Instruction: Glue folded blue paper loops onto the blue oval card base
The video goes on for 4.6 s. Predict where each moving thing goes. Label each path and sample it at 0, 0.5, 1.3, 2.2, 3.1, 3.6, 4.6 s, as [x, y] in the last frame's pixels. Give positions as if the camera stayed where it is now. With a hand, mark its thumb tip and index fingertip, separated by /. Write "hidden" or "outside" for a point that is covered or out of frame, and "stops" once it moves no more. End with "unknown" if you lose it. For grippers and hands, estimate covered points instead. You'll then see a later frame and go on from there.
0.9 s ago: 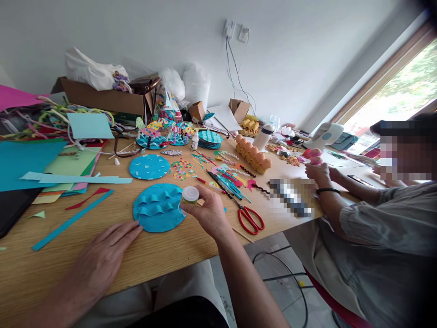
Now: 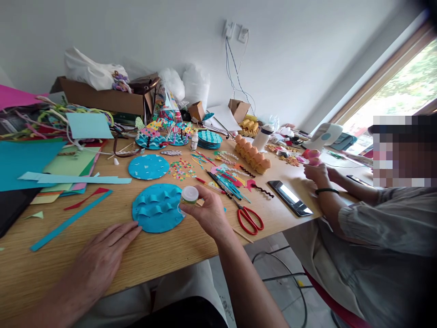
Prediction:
small glue bottle with yellow label: [188, 197] [182, 201] [178, 200] [190, 196] [188, 195] [168, 204] [176, 196]
left hand: [118, 245]/[140, 228] [117, 246]/[141, 229] [117, 245]/[141, 229] [118, 247]/[142, 229] [117, 245]/[142, 229] [119, 246]/[142, 228] [167, 234]/[168, 208]
right hand: [179, 204]/[183, 200] [172, 208]/[177, 203] [169, 209]/[175, 204] [180, 202]/[186, 199] [180, 205]/[186, 199] [159, 212]/[165, 206] [189, 198]/[193, 197]

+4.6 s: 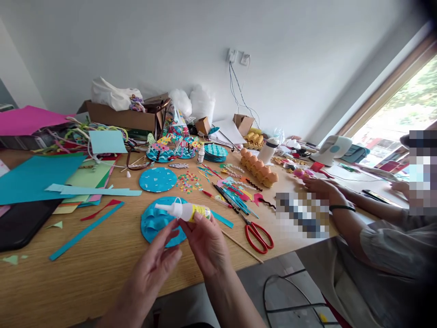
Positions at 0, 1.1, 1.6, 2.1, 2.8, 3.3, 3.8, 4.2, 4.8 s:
small glue bottle with yellow label: [187, 211] [218, 156] [214, 160] stops
long blue paper strip: [88, 231] [88, 231] [88, 231] [88, 231] [98, 221] [103, 211] [178, 203] [209, 229] [195, 228]
right hand: [197, 213]/[201, 211] [211, 165]/[214, 162] [211, 165]/[214, 163] [218, 168]/[222, 166] [168, 203]/[166, 207] [157, 219]/[153, 224] [188, 220]/[193, 204] [187, 234]/[189, 225] [177, 226]/[182, 236]

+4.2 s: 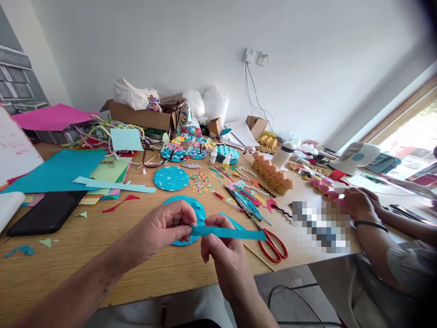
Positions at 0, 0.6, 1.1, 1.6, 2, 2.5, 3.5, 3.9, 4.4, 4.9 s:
long blue paper strip: [227, 233] [212, 230] [202, 217] [203, 221] [197, 222] [193, 225] [192, 225] stops
left hand: [195, 229]/[192, 228] [182, 229]/[178, 228] [175, 223]/[170, 224] [178, 224]/[175, 226] [150, 238]/[157, 237] [144, 248]/[165, 243] [152, 252]/[171, 243] stops
right hand: [205, 236]/[205, 226] [193, 226]/[197, 237] [211, 234]/[223, 222] [195, 245]/[191, 227] [192, 241]/[184, 228] [188, 244]/[179, 232] [186, 244]/[176, 232] [186, 245]/[175, 233] stops

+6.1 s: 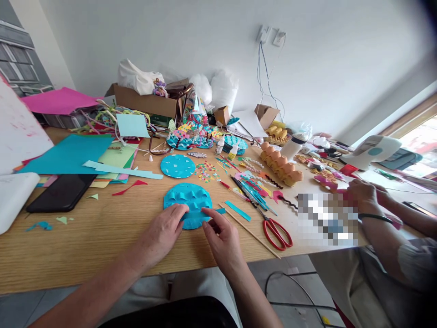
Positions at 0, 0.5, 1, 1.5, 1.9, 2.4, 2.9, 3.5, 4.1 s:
left hand: [179, 219]/[190, 216] [178, 220]/[192, 219] [181, 221]/[191, 223] [182, 222]/[192, 224] [184, 222]/[191, 224] [185, 223]/[191, 224] [184, 224]/[189, 226] [179, 221]/[190, 224] [177, 220]/[190, 222]
right hand: [205, 222]/[198, 211] [207, 214]/[197, 208] [206, 215]/[197, 210] [205, 215]/[195, 211] [204, 214]/[195, 211] [203, 215]/[195, 211] [203, 216]/[194, 212] [203, 216]/[194, 213] [212, 214]/[203, 209]

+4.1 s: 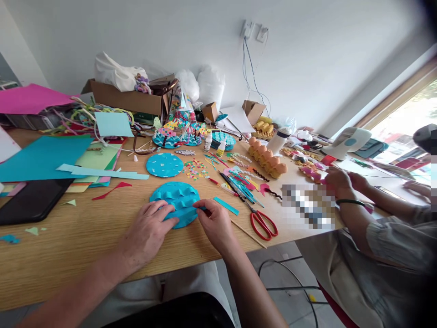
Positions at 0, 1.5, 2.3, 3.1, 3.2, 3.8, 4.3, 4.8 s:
long blue paper strip: [183, 212] [193, 212] stops
left hand: [164, 220]/[178, 221] [185, 216]/[190, 221] [184, 217]/[192, 221] [184, 217]/[190, 221] [184, 217]/[190, 221] [183, 216]/[189, 222] [179, 218]/[190, 222] [180, 218]/[189, 223]
right hand: [199, 211]/[191, 208] [202, 212]/[195, 208] [200, 210]/[195, 208] [199, 212]/[194, 209] [199, 212]/[194, 209] [208, 215]/[197, 211] [202, 212]/[198, 214] [203, 213]/[200, 217]

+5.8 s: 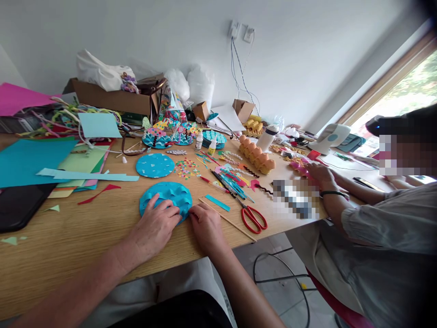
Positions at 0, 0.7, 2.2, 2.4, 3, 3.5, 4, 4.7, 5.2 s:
left hand: [170, 220]/[182, 222] [170, 219]/[182, 222] [169, 219]/[182, 222] [168, 220]/[181, 222] [163, 215]/[178, 216] stops

